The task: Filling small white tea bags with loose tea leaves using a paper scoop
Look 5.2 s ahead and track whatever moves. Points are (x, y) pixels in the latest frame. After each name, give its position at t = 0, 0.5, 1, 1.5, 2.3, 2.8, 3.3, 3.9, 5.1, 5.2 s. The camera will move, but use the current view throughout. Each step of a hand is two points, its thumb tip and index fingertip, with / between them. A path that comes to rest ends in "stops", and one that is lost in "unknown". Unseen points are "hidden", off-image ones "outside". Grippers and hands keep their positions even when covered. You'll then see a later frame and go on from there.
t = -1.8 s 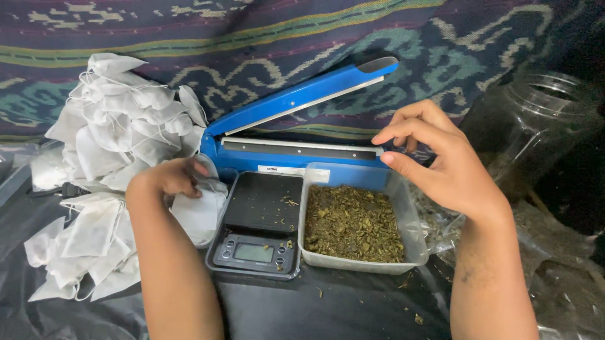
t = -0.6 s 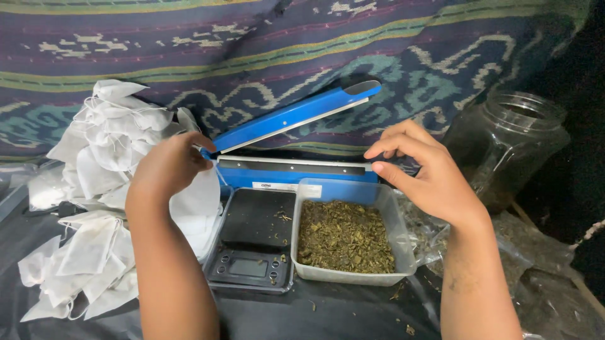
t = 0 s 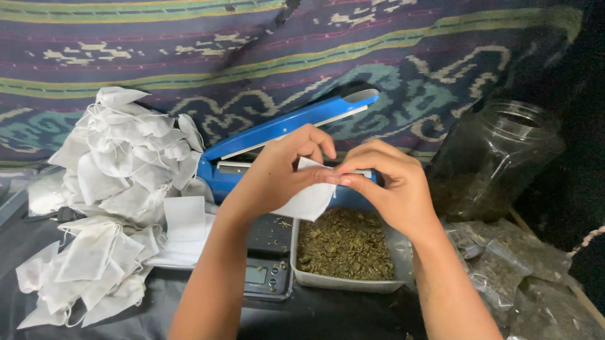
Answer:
white drawstring tea bag: (310, 195) (342, 202) (338, 237) (351, 177) (320, 161) (325, 169) (324, 179) (331, 216) (332, 184) (333, 184)
left hand: (338, 178)/(332, 154) (341, 184)/(337, 194) (367, 224)/(357, 216) (361, 202)/(363, 144) (336, 177)/(330, 160) (339, 185)/(334, 171) (333, 195)/(327, 183) (332, 236)/(340, 216) (345, 197)/(343, 187) (345, 197)/(344, 188)
right hand: (339, 180)/(339, 173) (364, 176)/(363, 180) (353, 239)/(373, 232) (357, 184)/(342, 180) (329, 260)/(310, 250) (334, 275)/(307, 271) (334, 274)/(318, 274) (365, 214)/(348, 200) (327, 277)/(311, 265) (327, 277)/(309, 267)

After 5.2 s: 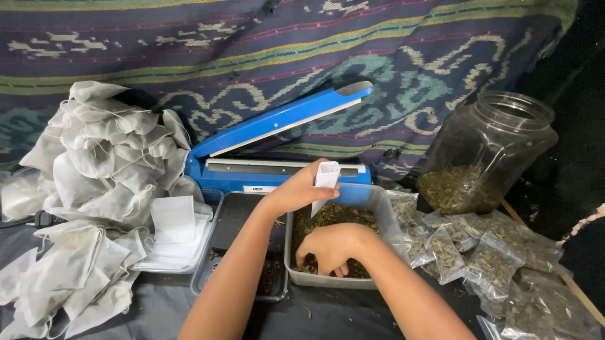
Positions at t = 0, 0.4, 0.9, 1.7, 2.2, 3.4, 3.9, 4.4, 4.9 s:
white drawstring tea bag: (326, 179) (325, 182) (336, 213) (319, 177) (322, 179) (321, 185) (322, 193) (327, 209) (314, 175)
left hand: (339, 193)/(337, 183) (336, 197)/(337, 185) (340, 233)/(347, 215) (332, 186)/(329, 179) (332, 189)/(330, 179) (332, 196)/(332, 184) (324, 211)/(331, 191) (331, 233)/(345, 205) (326, 173)/(315, 157)
right hand: (322, 276)/(304, 266) (319, 274)/(307, 266) (367, 208)/(357, 208) (346, 233)/(331, 221) (326, 254)/(313, 259) (316, 276)/(296, 271) (323, 237)/(309, 229) (344, 200)/(331, 189) (323, 260)/(312, 227)

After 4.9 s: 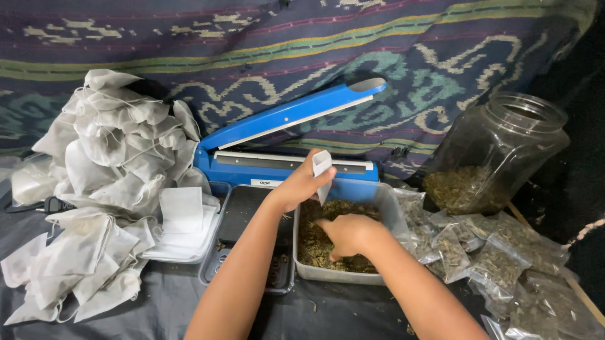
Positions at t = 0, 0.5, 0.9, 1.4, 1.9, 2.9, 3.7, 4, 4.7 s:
white drawstring tea bag: (322, 170) (328, 175) (334, 190) (330, 178) (330, 176) (335, 194) (332, 178) (332, 178) (336, 203)
left hand: (335, 168)/(324, 152) (347, 190)/(332, 163) (342, 206)/(343, 188) (346, 190)/(341, 173) (349, 185)/(336, 167) (348, 216)/(346, 193) (348, 187)/(333, 165) (345, 188)/(336, 172) (347, 221)/(347, 200)
right hand: (329, 256)/(319, 222) (322, 263)/(315, 254) (353, 187)/(346, 177) (353, 211)/(336, 212) (324, 266)/(307, 257) (349, 188)/(342, 180) (328, 272)/(304, 265) (326, 271)/(318, 271) (355, 195)/(340, 193)

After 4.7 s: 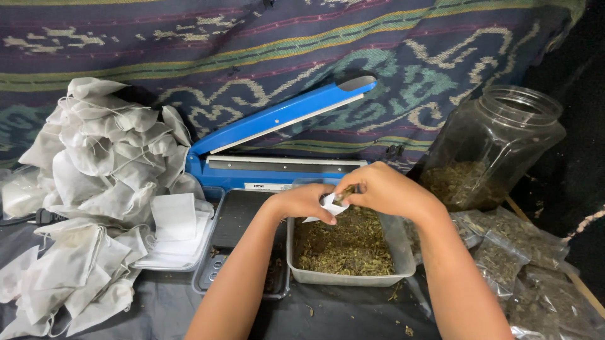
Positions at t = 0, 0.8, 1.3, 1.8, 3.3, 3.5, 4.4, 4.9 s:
white drawstring tea bag: (330, 205) (334, 198) (340, 200) (342, 206) (249, 218) (273, 193) (351, 203) (354, 214)
left hand: (341, 223)/(342, 202) (336, 223)/(358, 187) (344, 190)/(346, 193) (346, 190)/(345, 190) (264, 207)/(267, 204) (272, 176)/(274, 179) (329, 170)/(322, 169) (309, 157)/(301, 159)
right hand: (348, 197)/(333, 195) (340, 193)/(341, 197) (345, 194)/(354, 199) (345, 190)/(360, 197) (349, 197)/(344, 189) (341, 191)/(337, 181) (341, 177)/(338, 173) (347, 194)/(347, 199)

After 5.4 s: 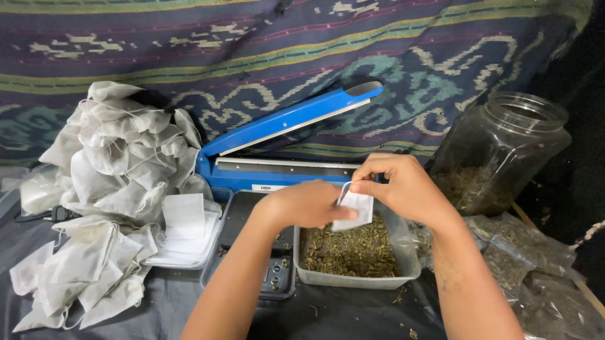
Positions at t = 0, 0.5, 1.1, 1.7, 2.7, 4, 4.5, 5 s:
white drawstring tea bag: (354, 210) (255, 107) (93, 166) (48, 239) stops
white drawstring tea bag: (183, 216) (183, 216) (183, 216) (183, 216) (195, 212) (339, 150) (346, 144) (346, 152)
left hand: (353, 211)/(346, 210) (253, 116)/(255, 131) (98, 164)/(104, 170) (91, 179)/(105, 169) (205, 185)/(215, 180) (341, 148)/(334, 143) (352, 159)/(348, 159) (348, 168)/(350, 173)
right hand: (352, 183)/(354, 191) (358, 169)/(350, 167) (348, 173)/(348, 178) (348, 174)/(347, 177) (350, 174)/(346, 171) (355, 159)/(356, 163) (348, 169)/(353, 162) (349, 179)/(352, 177)

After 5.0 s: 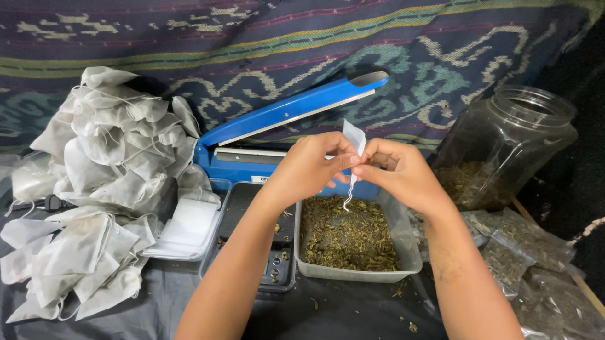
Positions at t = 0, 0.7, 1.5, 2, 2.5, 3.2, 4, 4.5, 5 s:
white drawstring tea bag: (354, 142) (354, 173) (366, 175) (343, 142) (335, 137) (341, 141) (331, 195) (346, 206) (339, 180)
left hand: (353, 159)/(355, 164) (350, 167)/(345, 174) (369, 201)/(378, 131) (345, 164)/(351, 120) (334, 160)/(345, 113) (338, 159)/(352, 118) (328, 215)/(344, 180) (361, 226)/(369, 176) (348, 191)/(346, 170)
right hand: (353, 171)/(357, 168) (372, 163)/(363, 171) (369, 178)/(366, 187) (380, 156)/(372, 142) (372, 272)/(340, 254) (346, 267)/(311, 265) (364, 214)/(345, 206) (363, 198)/(351, 192) (371, 195)/(354, 192)

